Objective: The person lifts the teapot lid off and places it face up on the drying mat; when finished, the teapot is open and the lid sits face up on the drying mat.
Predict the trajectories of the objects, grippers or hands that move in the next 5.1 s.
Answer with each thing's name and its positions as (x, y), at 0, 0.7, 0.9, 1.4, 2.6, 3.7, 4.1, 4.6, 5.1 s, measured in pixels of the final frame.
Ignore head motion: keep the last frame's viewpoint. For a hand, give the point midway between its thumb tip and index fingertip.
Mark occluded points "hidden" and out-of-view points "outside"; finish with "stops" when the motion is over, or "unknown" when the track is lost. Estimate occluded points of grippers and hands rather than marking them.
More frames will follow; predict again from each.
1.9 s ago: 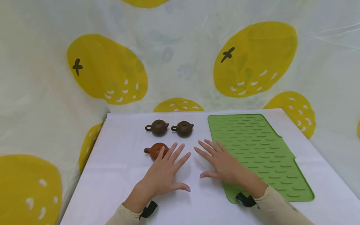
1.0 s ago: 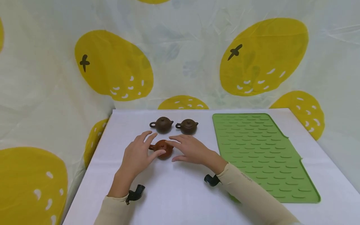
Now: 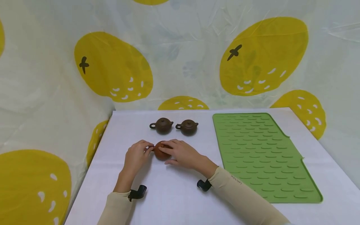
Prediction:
red clay teapot lid: (163, 147) (163, 146) (163, 146) (164, 145) (171, 146) (207, 157) (224, 163) (233, 167) (238, 174)
right hand: (165, 157) (165, 156) (165, 156) (164, 155) (175, 153) (210, 159) (226, 164) (236, 168) (241, 173)

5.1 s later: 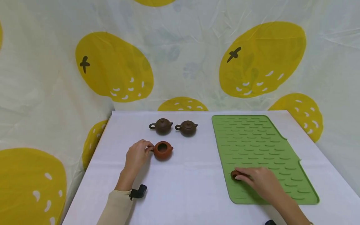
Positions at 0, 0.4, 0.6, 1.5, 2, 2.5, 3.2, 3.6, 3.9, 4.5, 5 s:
left hand: (156, 149) (155, 149) (155, 149) (155, 148) (155, 148) (155, 148) (155, 146) (156, 139) (163, 131) (177, 123) (183, 124)
right hand: (240, 174) (241, 176) (241, 175) (242, 175) (241, 175) (241, 173) (240, 164) (229, 155) (216, 145) (200, 133) (191, 129)

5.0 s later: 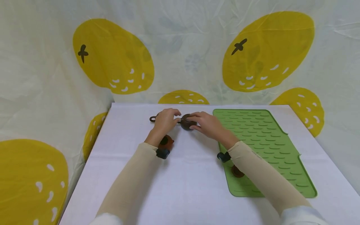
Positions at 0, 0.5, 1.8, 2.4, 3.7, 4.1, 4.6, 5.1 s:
small dark brown teapot lid: (188, 117) (188, 117) (189, 118) (188, 117) (192, 114) (196, 114) (205, 120) (220, 132)
right hand: (192, 124) (192, 124) (192, 122) (191, 122) (195, 118) (198, 118) (208, 124) (223, 135)

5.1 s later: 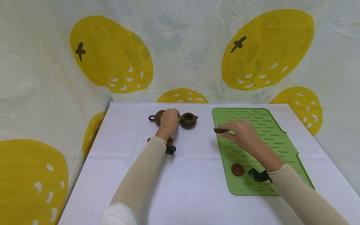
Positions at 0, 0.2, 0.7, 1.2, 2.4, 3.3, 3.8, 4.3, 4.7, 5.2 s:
small dark brown teapot lid: (220, 131) (224, 136) (230, 144) (231, 150) stops
right hand: (223, 133) (227, 138) (234, 145) (235, 149) (238, 147) (240, 147) (241, 147) (240, 148) (240, 148) (238, 140)

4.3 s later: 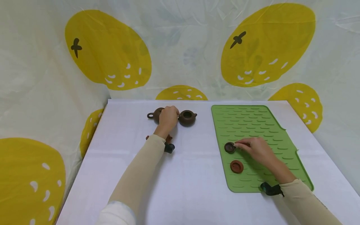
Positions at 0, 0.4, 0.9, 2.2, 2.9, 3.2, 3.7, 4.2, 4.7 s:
left hand: (181, 114) (182, 114) (182, 113) (167, 108) (154, 111) stops
right hand: (240, 146) (240, 146) (237, 138) (184, 121) (169, 119) (165, 119) (164, 119) (164, 117) (163, 115)

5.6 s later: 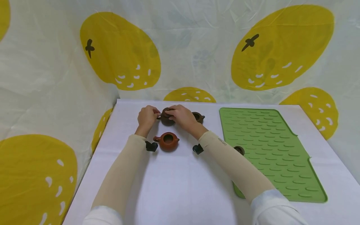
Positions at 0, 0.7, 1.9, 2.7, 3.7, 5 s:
dark brown teapot lid: (168, 112) (169, 109) (204, 111) (226, 123) (234, 134) (235, 134)
right hand: (171, 115) (172, 113) (207, 114) (230, 125) (238, 134) (240, 131)

